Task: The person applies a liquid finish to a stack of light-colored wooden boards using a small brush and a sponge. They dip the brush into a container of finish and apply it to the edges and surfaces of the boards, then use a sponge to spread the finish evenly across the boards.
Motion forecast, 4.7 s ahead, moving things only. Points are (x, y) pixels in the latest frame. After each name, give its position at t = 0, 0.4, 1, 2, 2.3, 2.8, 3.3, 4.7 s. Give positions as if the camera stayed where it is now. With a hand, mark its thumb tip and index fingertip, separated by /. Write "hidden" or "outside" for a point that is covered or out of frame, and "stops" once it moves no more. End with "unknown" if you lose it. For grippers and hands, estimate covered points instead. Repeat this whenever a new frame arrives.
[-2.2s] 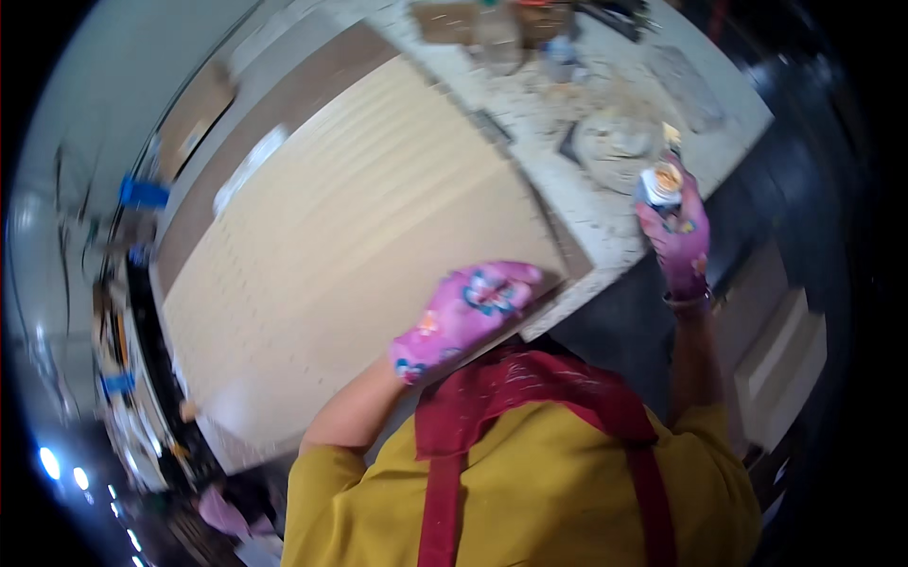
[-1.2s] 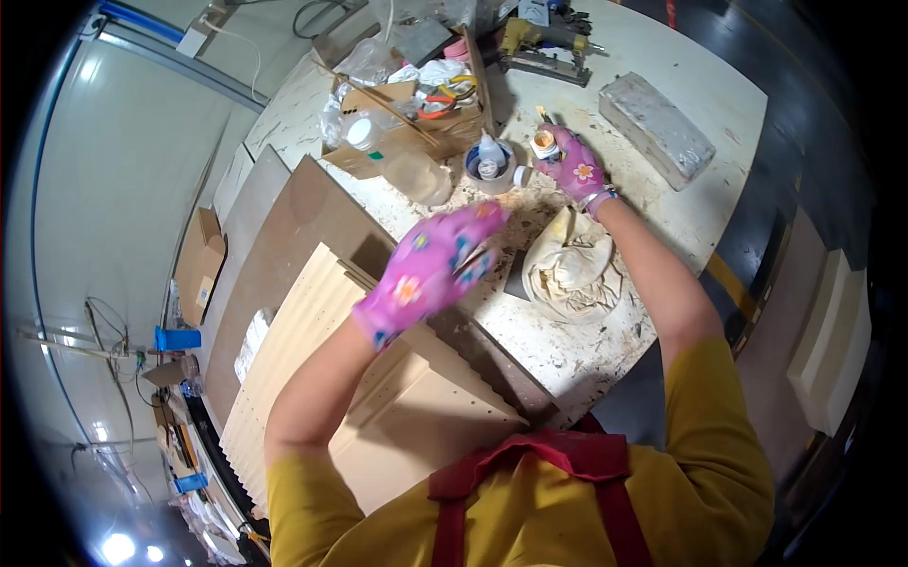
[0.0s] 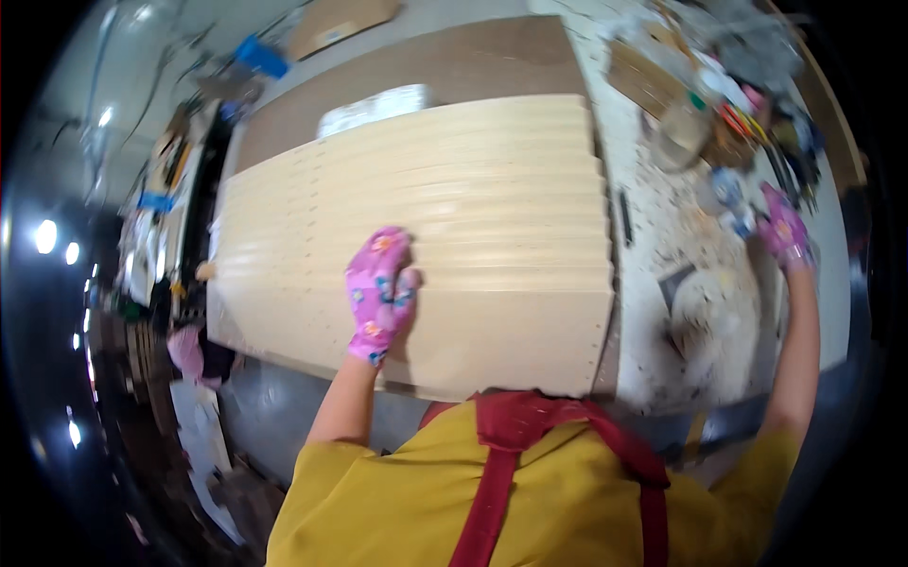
gray and yellow sponge block: hidden hidden (236, 213) (236, 213) (238, 207) (217, 212) (208, 264) (207, 260)
left hand: (416, 264)/(411, 237) (422, 258)/(420, 234) (267, 300)/(260, 285) (241, 306)/(238, 291) (193, 283)/(192, 275) (211, 251)/(209, 247) (203, 253)/(206, 250) (198, 271)/(201, 272)
right hand: (766, 222)/(767, 187) (652, 308)/(650, 272) (432, 310)/(427, 282) (216, 244)/(214, 232) (245, 214)/(240, 204) (221, 224)/(219, 207) (206, 254)/(208, 257) (208, 256)/(208, 257)

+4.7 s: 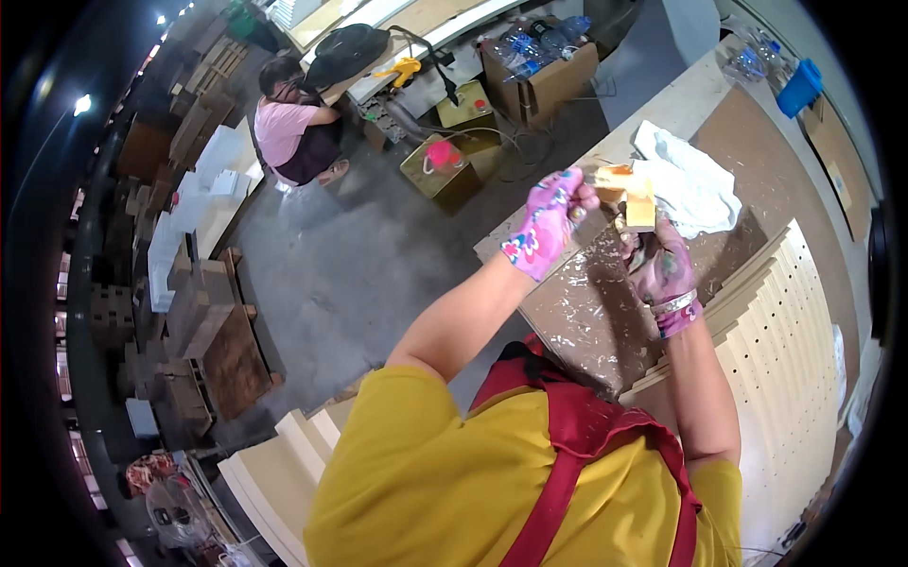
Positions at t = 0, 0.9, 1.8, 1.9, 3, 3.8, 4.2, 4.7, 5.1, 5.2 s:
gray and yellow sponge block: (640, 206) (639, 222) (645, 205) (643, 206) (646, 218) (646, 201) (641, 205) (644, 208) (652, 195) (647, 189)
small wooden-handled brush: (604, 181) (604, 202) (615, 225) (607, 212) (614, 199) (615, 205) (626, 215) (594, 169) (601, 177) (603, 174)
left hand: (575, 171)/(581, 181) (564, 219)/(585, 200) (581, 218)/(581, 223) (578, 213)/(578, 219) (584, 212)/(600, 199) (590, 220)/(590, 218) (600, 224)/(599, 222) (569, 177)/(568, 174) (589, 175)/(588, 161) (591, 170)/(592, 158)
right hand: (658, 214)/(639, 199) (666, 221)/(640, 213) (663, 215)/(648, 201) (661, 215)/(646, 199) (673, 217)/(649, 208) (666, 207)/(649, 201) (658, 205)/(640, 197) (666, 213)/(647, 203) (670, 199)/(654, 195) (662, 192)/(654, 186)

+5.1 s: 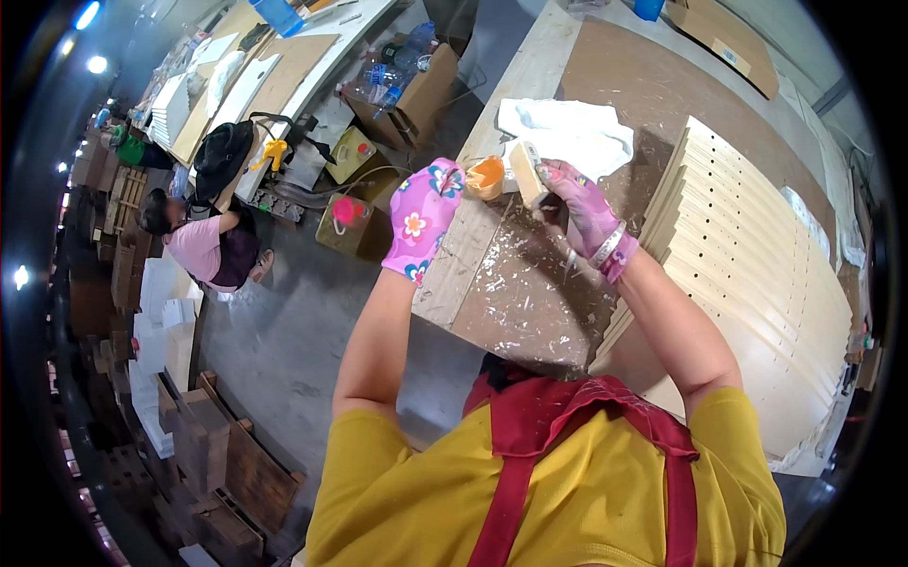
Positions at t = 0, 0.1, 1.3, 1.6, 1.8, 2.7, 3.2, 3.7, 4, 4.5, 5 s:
gray and yellow sponge block: (526, 173) (520, 169) (715, 263) (693, 261) (663, 248) (808, 320) (724, 211) (672, 224) (797, 283) (765, 291) (809, 313)
left hand: (458, 184)/(453, 171) (458, 178)/(455, 166) (624, 310)/(608, 244) (641, 331)/(624, 258) (639, 331)/(625, 262) (626, 323)/(617, 275) (637, 331)/(621, 264) (621, 321)/(618, 249) (622, 311)/(620, 237) (632, 314)/(639, 255) (633, 317)/(626, 249)
right hand: (545, 167)/(530, 170) (535, 165)/(528, 161) (712, 283)/(727, 254) (693, 283)/(707, 259) (670, 285)/(681, 256) (795, 324)/(810, 310) (718, 235)/(718, 216) (693, 249)/(696, 227) (786, 305)/(794, 286) (775, 313)/(788, 292) (800, 311)/(809, 294)

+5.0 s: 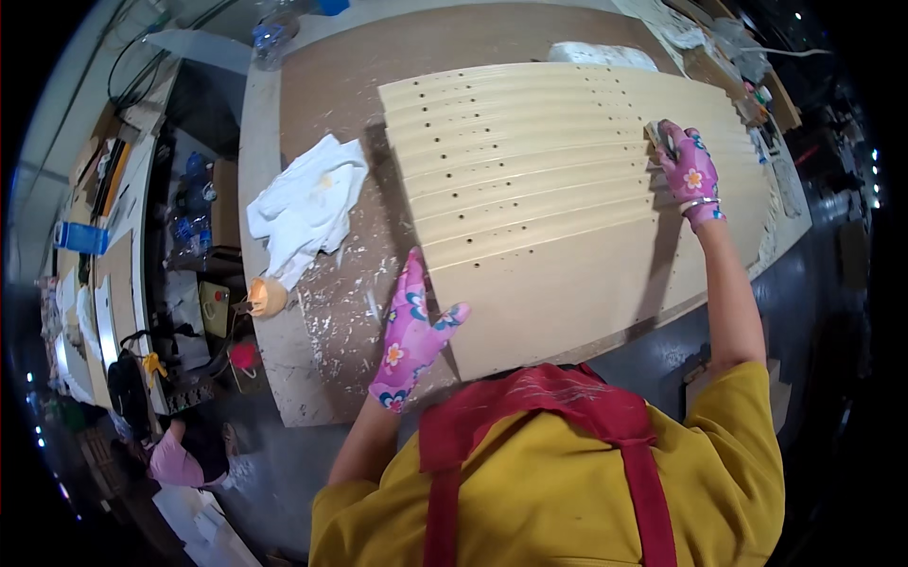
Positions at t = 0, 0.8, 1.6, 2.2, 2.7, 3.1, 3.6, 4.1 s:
gray and yellow sponge block: (658, 139) (481, 97) (662, 102) (417, 96) (367, 129) (521, 80) (593, 68) (433, 61)
left hand: (461, 306)/(411, 253) (465, 306)/(413, 253) (367, 195)/(365, 173) (383, 190)/(387, 173) (374, 194)/(378, 179) (366, 198)/(369, 181) (378, 196)/(380, 178) (383, 192)/(384, 176)
right hand: (647, 146)/(645, 122) (476, 116)/(466, 101) (630, 102)/(626, 88) (436, 113)/(413, 93) (401, 127)/(388, 110) (527, 85)/(523, 86) (585, 76)/(581, 64) (439, 79)/(421, 62)

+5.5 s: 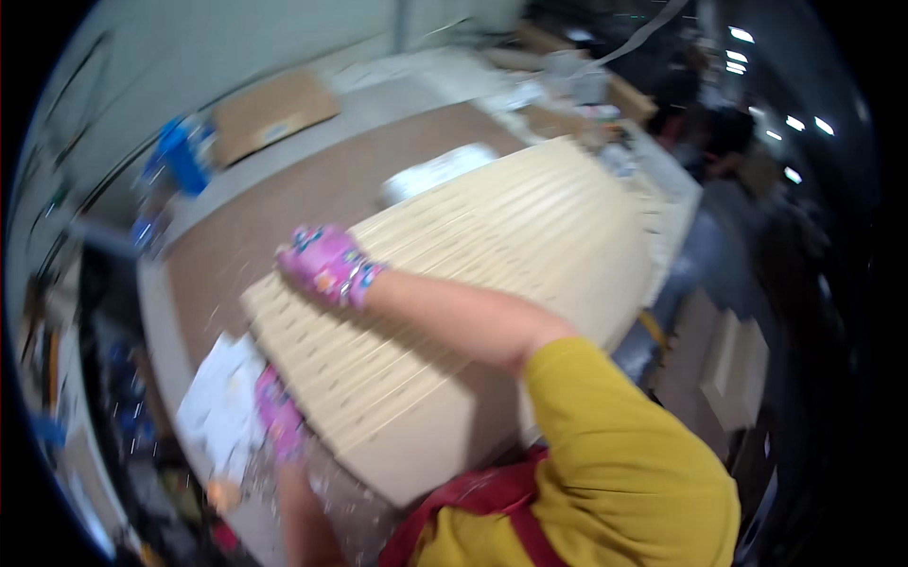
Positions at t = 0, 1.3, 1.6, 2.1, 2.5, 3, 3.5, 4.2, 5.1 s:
gray and yellow sponge block: (285, 264) (381, 208) (395, 199) (420, 188) (334, 240) (362, 216) (394, 198) (470, 163) (424, 186)
right hand: (307, 262)/(303, 255) (401, 215)/(382, 202) (416, 207)/(398, 194) (423, 202)/(407, 183) (346, 247)/(337, 234) (363, 220)/(365, 225) (412, 207)/(401, 196) (466, 177)/(460, 174) (444, 192)/(423, 187)

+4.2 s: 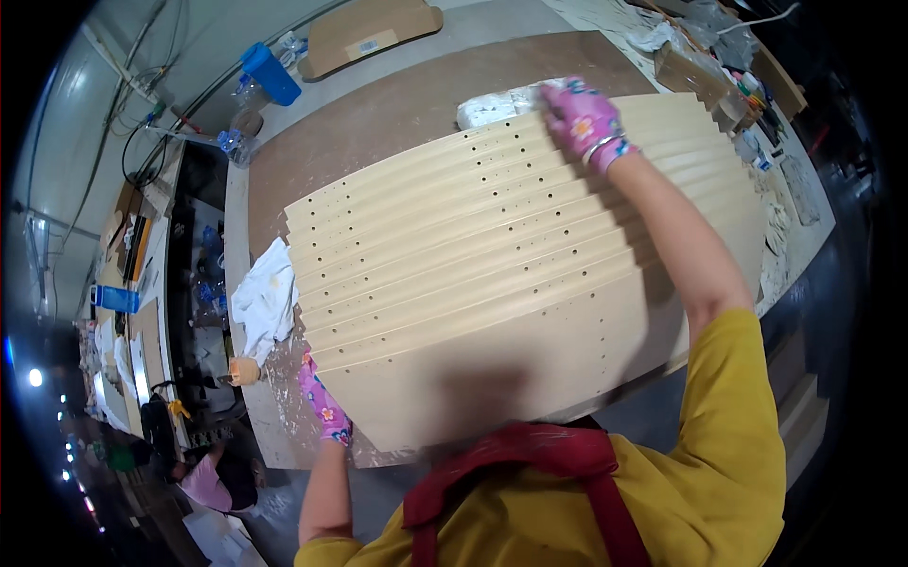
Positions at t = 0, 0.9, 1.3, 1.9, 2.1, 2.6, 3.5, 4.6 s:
gray and yellow sponge block: (546, 102) (487, 121) (489, 118) (486, 123) (534, 107) (516, 113) (474, 138) (618, 91)
right hand: (538, 117)/(534, 113) (510, 131)/(485, 121) (501, 129)/(481, 119) (524, 124)/(499, 108) (537, 119)/(528, 110) (521, 121)/(509, 112) (497, 139)/(490, 128) (622, 95)/(614, 78)

